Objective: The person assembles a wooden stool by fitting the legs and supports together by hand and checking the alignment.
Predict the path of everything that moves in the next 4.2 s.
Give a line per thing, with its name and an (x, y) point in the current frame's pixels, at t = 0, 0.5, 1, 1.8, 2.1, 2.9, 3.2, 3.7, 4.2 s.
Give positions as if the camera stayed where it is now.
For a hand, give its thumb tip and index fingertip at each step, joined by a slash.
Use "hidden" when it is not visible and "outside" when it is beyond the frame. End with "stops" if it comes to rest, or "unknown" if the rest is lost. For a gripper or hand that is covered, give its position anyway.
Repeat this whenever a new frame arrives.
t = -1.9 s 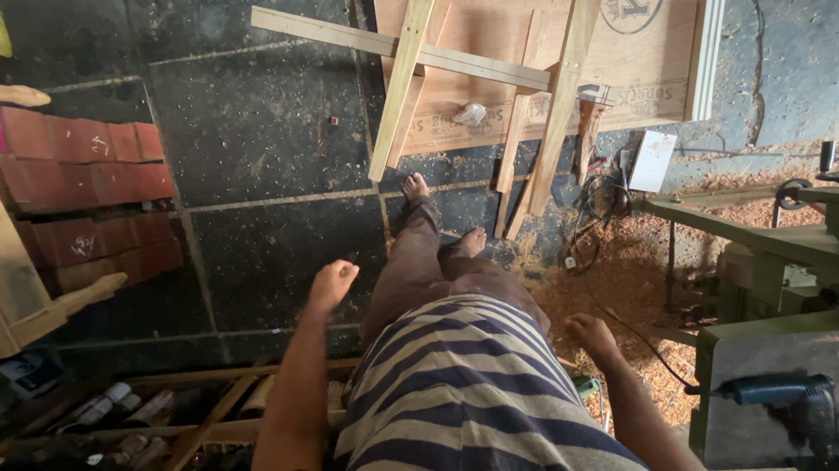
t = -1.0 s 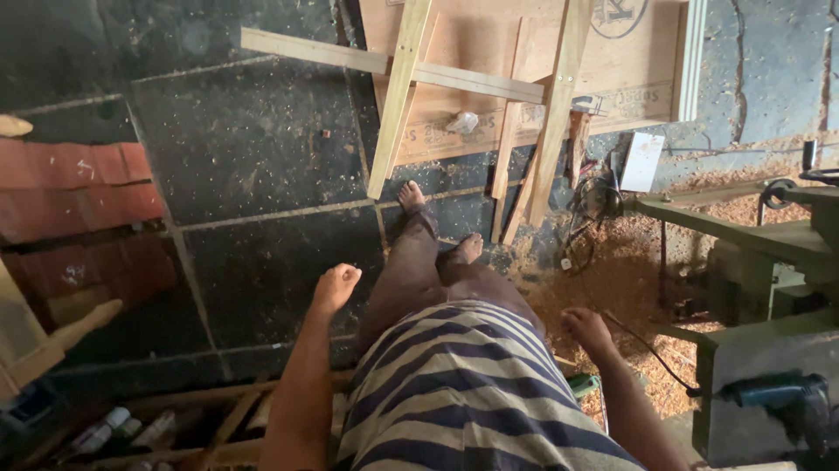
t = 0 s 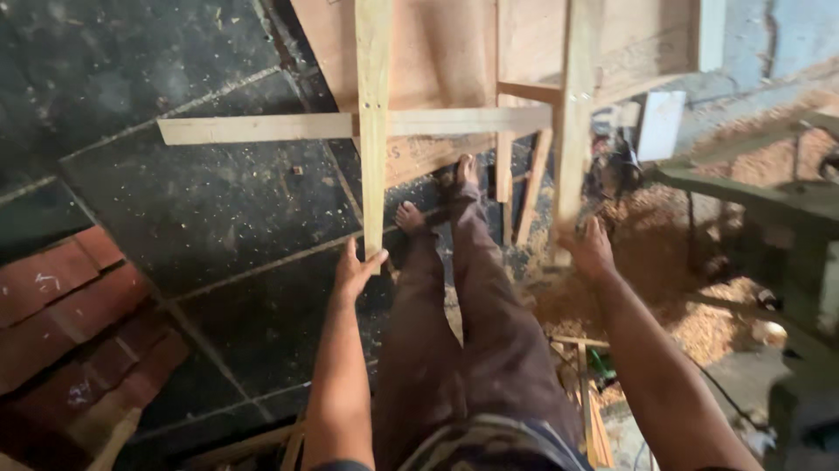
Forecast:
wooden stool frame: (469, 122) (474, 129) (489, 119) outside outside outside outside outside outside
left hand: (386, 256)/(353, 235) (388, 263)/(376, 258) (394, 257)/(379, 253) (381, 149)/(349, 120) (354, 29)/outside outside outside outside outside
right hand: (559, 243)/(585, 221) (549, 254)/(566, 248) (559, 249)/(575, 244) (635, 167)/(645, 153) (692, 87)/(711, 43) outside outside outside outside

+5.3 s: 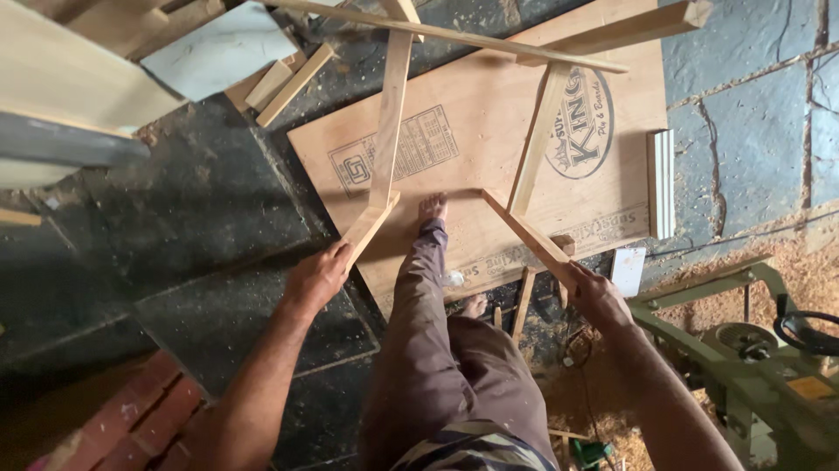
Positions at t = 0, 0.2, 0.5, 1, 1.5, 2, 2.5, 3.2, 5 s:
wooden stool frame: (480, 42) (484, 68) (496, 104) (525, 74) (519, 19) (517, 17) (506, 62) (440, 287) (412, 261)
left hand: (346, 274)/(348, 247) (356, 284)/(356, 265) (364, 286)/(363, 271) (383, 163)/(351, 120) (378, 165)/(382, 147) (381, 154)/(378, 140) (361, 197)/(358, 177) (337, 350)/(337, 322) (327, 274)/(309, 269)
right hand: (570, 289)/(562, 263) (571, 303)/(566, 276) (597, 288)/(587, 278) (654, 223)/(675, 189) (703, 186)/(668, 170) (717, 174)/(689, 154) (776, 196)/(753, 159) (684, 234)/(645, 194) unknown

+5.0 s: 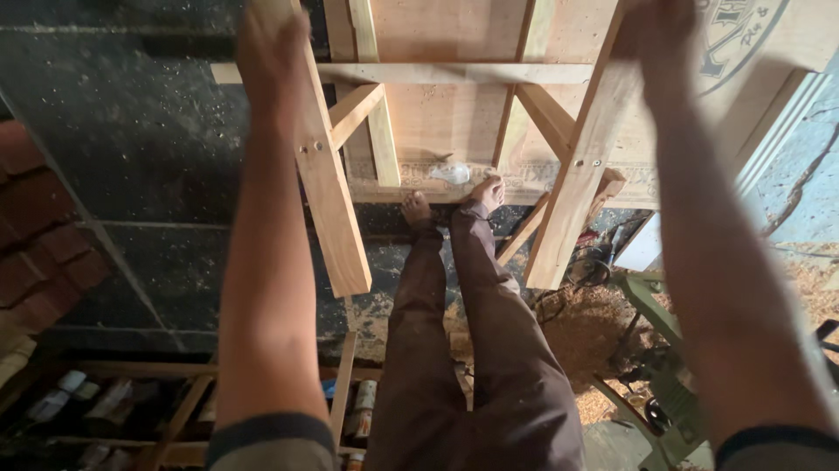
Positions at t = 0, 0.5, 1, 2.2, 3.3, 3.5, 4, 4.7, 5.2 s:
wooden stool frame: (450, 73) (447, 70) (443, 71) (441, 74) (438, 72) (438, 69) (438, 55) (435, 25) (436, 21)
left hand: (299, 20)/(266, 3) (346, 149)/(292, 141) (346, 149)/(293, 143) (347, 149)/(293, 143) (346, 148)/(292, 142) (346, 147)/(293, 141) (347, 149)/(295, 141) outside (300, 98)/(308, 103)

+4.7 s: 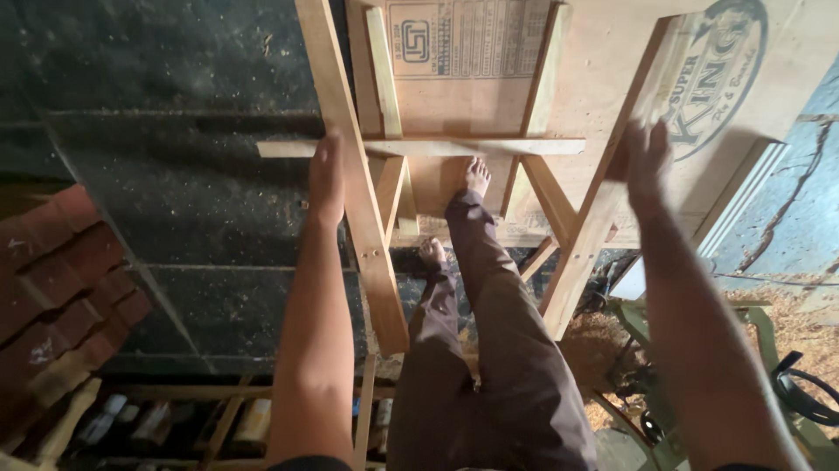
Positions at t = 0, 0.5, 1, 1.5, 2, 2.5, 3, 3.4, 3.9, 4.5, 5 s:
wooden stool frame: (459, 147) (459, 143) (453, 158) (449, 189) (474, 205) (499, 192) (502, 203) (423, 243) (437, 256) (469, 255) (429, 232)
left hand: (336, 136)/(347, 135) (356, 211)/(356, 203) (375, 230)/(379, 221) (448, 271)/(450, 253) (434, 265)/(424, 253) (442, 224)/(442, 210) (461, 228)/(470, 218) (399, 286)/(397, 261) (362, 361)/(354, 328) (472, 312)/(436, 295) (519, 262)/(482, 258)
right hand: (633, 128)/(634, 126) (605, 186)/(616, 181) (532, 246)/(570, 229) (432, 316)/(469, 281) (550, 351)/(571, 324) (671, 388)/(684, 360) (750, 394)/(746, 365) (724, 387)/(708, 346) (607, 260)/(597, 245) (470, 374)/(475, 318) (501, 319)/(525, 296)

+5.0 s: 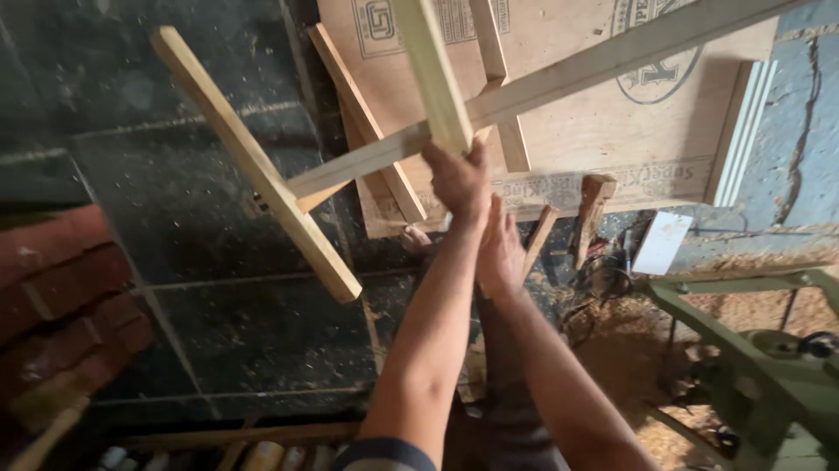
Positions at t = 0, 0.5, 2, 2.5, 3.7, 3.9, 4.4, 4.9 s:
wooden stool frame: (393, 148) (419, 125) (406, 138) (402, 150) stops
left hand: (477, 135)/(439, 138) (470, 177)/(433, 158) (345, 232)/(312, 228) (337, 238)/(303, 230) (339, 243)/(297, 229) (341, 246)/(296, 229) (345, 259)/(303, 246) (345, 261)/(308, 244)
right hand: (476, 224)/(500, 196) (518, 194)/(563, 153) (491, 215)/(531, 181) (484, 233)/(529, 205) (477, 236)/(526, 210) (477, 237)/(526, 210) (473, 235)/(521, 209) (484, 233)/(529, 213)

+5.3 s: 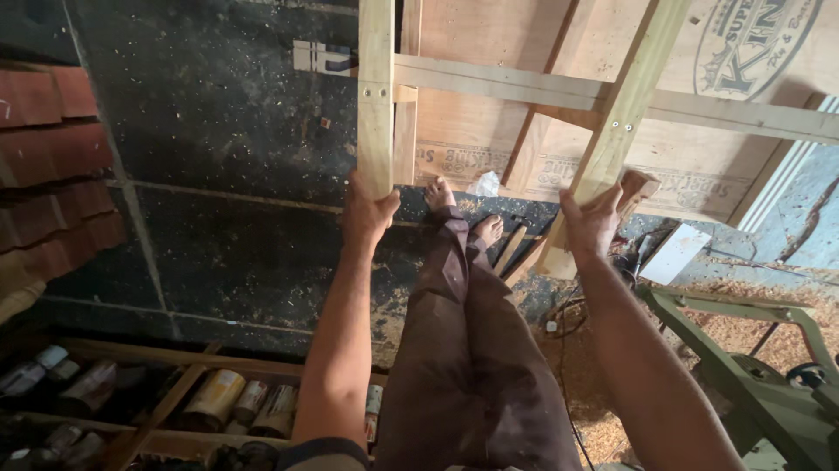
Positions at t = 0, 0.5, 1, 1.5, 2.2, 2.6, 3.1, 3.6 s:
wooden stool frame: (501, 84) (505, 84) (503, 84) (505, 84) (505, 85) (507, 85) (526, 66) (564, 95)
left hand: (396, 194)/(364, 172) (400, 195)/(367, 168) (399, 196)/(363, 171) (399, 194)/(367, 170) (398, 196)/(360, 167) (404, 196)/(360, 169) (403, 196)/(346, 160) (402, 198)/(341, 159)
right hand: (561, 194)/(617, 179) (563, 190)/(616, 176) (563, 194)/(614, 179) (565, 194)/(617, 180) (564, 195)/(624, 180) (568, 239)/(574, 234) (601, 241)/(603, 242) (686, 296)/(680, 275)

